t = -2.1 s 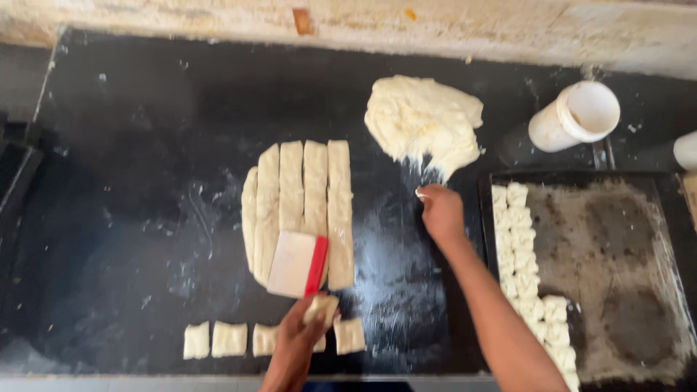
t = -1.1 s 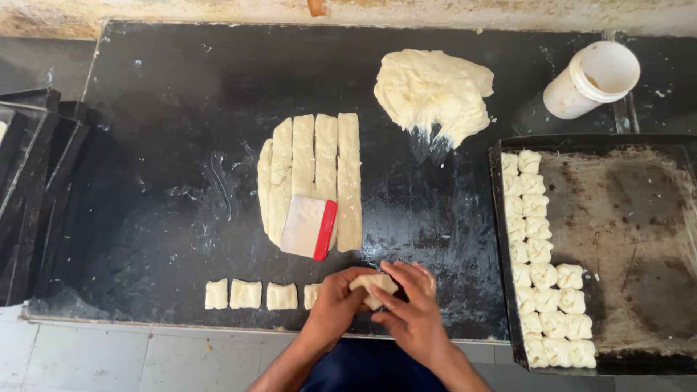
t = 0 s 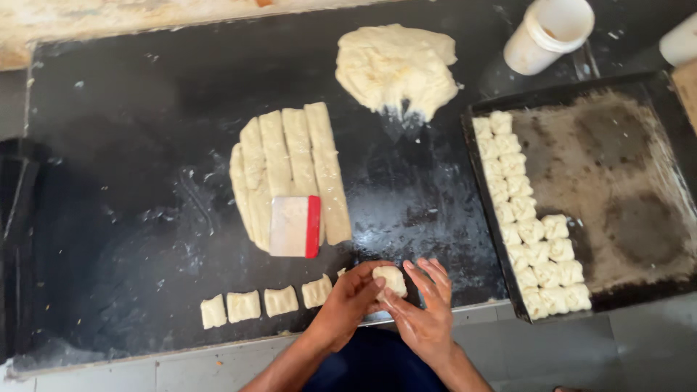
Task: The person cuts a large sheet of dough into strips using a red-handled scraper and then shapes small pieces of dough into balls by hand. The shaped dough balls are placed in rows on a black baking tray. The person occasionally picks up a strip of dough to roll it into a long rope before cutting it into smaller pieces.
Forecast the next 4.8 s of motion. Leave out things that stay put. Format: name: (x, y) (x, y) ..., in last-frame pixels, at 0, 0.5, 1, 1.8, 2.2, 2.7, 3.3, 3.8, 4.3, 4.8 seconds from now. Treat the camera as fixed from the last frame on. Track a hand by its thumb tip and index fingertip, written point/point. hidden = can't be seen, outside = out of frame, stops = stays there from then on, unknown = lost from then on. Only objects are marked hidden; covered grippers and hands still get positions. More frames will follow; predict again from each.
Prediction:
small square dough piece: (389, 281) (469, 282) (550, 211) (564, 213) stops
small square dough piece: (342, 273) (342, 273) (342, 273) (381, 303) (357, 283) (351, 272) (368, 280) (385, 301) (400, 305) (400, 307)
left hand: (381, 281)/(395, 269) (467, 300)/(457, 251) (448, 285)/(435, 250) (360, 301)/(359, 285) (357, 289)/(355, 275) (349, 275)/(346, 264) (374, 285)/(373, 265) (377, 299)/(386, 283) (405, 316)/(404, 296) (387, 300)/(400, 286)
right hand: (383, 304)/(385, 289) (464, 291)/(456, 264) (545, 215)/(537, 204) (384, 304)/(382, 283) (452, 159)/(448, 152) (440, 126)/(438, 125) (392, 290)/(384, 278) (385, 327)/(379, 307) (419, 300)/(409, 284) (394, 335)/(391, 309)

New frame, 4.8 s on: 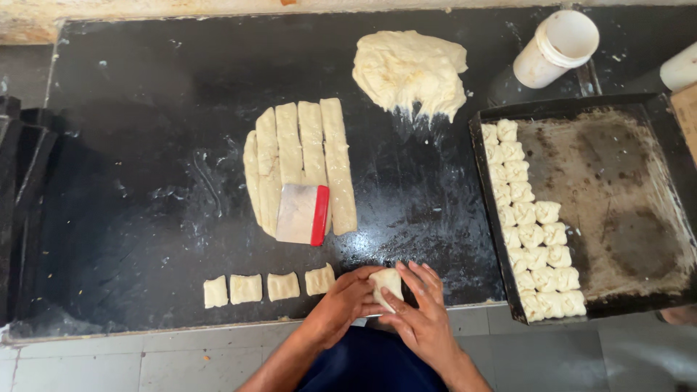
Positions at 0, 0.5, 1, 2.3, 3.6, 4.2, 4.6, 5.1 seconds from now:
small square dough piece: (387, 286) (414, 294) (577, 242) (557, 184) stops
small square dough piece: (319, 280) (319, 280) (319, 280) (342, 269) (357, 252) (363, 269) (374, 269) (386, 272)
left hand: (375, 284)/(389, 272) (405, 297)/(412, 276) (414, 250)/(421, 240) (265, 260)/(274, 251) (360, 257)/(353, 248) (368, 270)/(368, 249) (368, 271)/(380, 255) (392, 285)/(396, 261)
right hand: (381, 317)/(378, 290) (422, 288)/(412, 253) (568, 257)/(570, 237) (354, 268)/(352, 254) (442, 138)/(434, 134) (388, 267)/(379, 249) (376, 292)/(374, 270) (403, 272)/(390, 251)

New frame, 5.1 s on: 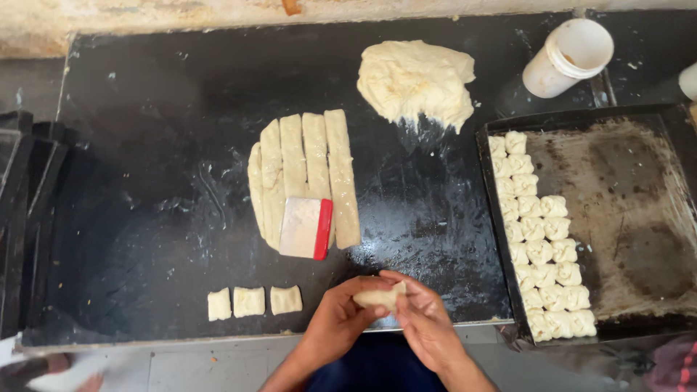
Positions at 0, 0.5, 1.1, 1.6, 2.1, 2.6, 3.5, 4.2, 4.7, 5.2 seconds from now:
small square dough piece: (380, 296) (390, 292) (461, 269) (545, 182) (541, 171) stops
small square dough piece: (285, 299) (285, 299) (285, 299) (285, 299) (285, 299) (317, 299) (335, 262) (348, 292) (356, 297) (365, 297)
left hand: (386, 309)/(391, 284) (381, 288)/(395, 278) (450, 273)/(452, 255) (399, 270)/(396, 251) (213, 315)/(214, 299) (315, 296)/(324, 287) (339, 263)/(340, 251) (348, 295)/(338, 266) (355, 300)/(367, 284) (373, 304)/(373, 287)
right hand: (397, 295)/(386, 272) (384, 318)/(385, 293) (457, 282)/(452, 255) (544, 186)/(545, 172) (333, 282)/(328, 269) (345, 273)/(340, 264) (407, 141)/(399, 136) (357, 283)/(347, 264) (360, 304)/(361, 269) (382, 296)/(376, 286)

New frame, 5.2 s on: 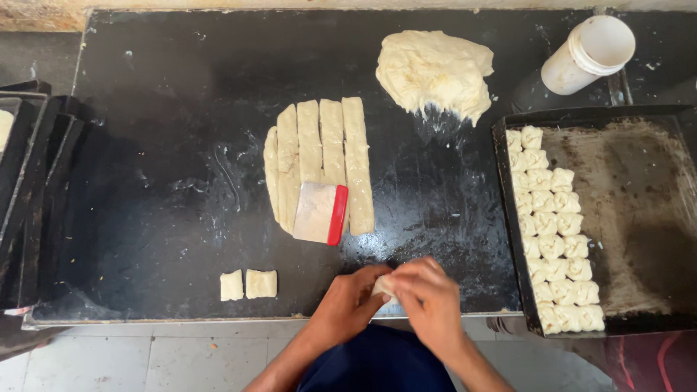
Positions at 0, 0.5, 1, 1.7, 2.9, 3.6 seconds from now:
small square dough piece: (383, 286) (416, 287) (531, 203) (554, 155) stops
small square dough piece: (261, 283) (261, 283) (261, 283) (261, 283) (375, 275) (376, 259)
left hand: (388, 295)/(388, 278) (409, 292)/(421, 274) (439, 263)/(430, 232) (306, 258)/(297, 239) (371, 272)/(372, 264) (378, 263)/(382, 245)
right hand: (397, 288)/(393, 277) (419, 283)/(416, 248) (529, 214)/(533, 204) (474, 179)/(474, 169) (458, 124)/(457, 119) (386, 269)/(385, 255)

